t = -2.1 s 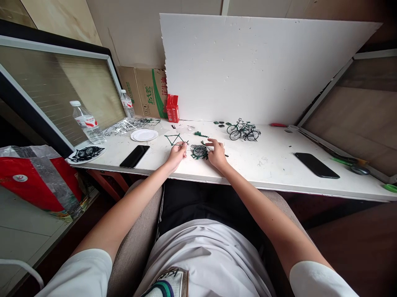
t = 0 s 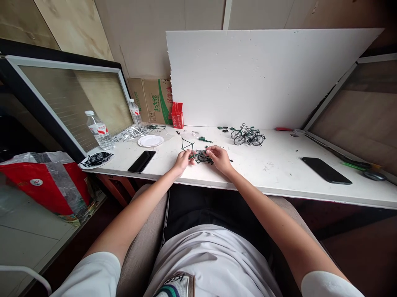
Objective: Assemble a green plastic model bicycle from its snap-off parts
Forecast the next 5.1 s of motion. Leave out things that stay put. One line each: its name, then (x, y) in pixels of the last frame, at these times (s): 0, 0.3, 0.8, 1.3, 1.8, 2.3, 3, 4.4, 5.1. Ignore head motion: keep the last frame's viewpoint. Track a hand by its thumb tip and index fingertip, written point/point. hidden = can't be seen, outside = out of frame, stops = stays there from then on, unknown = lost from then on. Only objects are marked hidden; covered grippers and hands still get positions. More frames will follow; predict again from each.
green plastic model bicycle frame: (187, 145) (190, 146) (191, 146) (196, 147) stops
left hand: (193, 148)/(194, 153) (196, 151)/(196, 153) (198, 150)/(197, 153) (202, 155)/(198, 157) stops

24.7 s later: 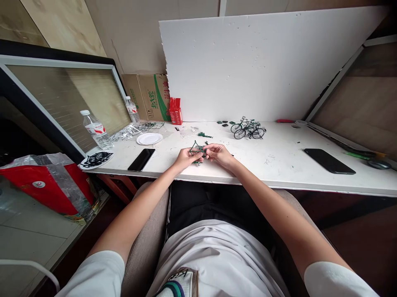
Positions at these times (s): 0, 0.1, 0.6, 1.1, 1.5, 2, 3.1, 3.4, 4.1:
green plastic model bicycle frame: (196, 148) (195, 148) (195, 150) (195, 149) (195, 149) (196, 150) (182, 144) stops
small green plastic bicycle part: (203, 149) (203, 149) (203, 149) (203, 148) (204, 148) (203, 148) (188, 142) stops
left hand: (204, 154)/(202, 153) (204, 155)/(201, 154) (205, 155)/(200, 156) (203, 153)/(198, 155) (203, 153)/(198, 155) (205, 155)/(199, 157) (193, 148)/(190, 144) stops
right hand: (205, 151)/(203, 150) (205, 152)/(202, 150) (204, 154)/(202, 152) (205, 152)/(203, 151) (205, 152)/(203, 151) (203, 155)/(205, 153) (216, 144)/(212, 146) (210, 149)/(209, 147) (206, 157)/(206, 143)

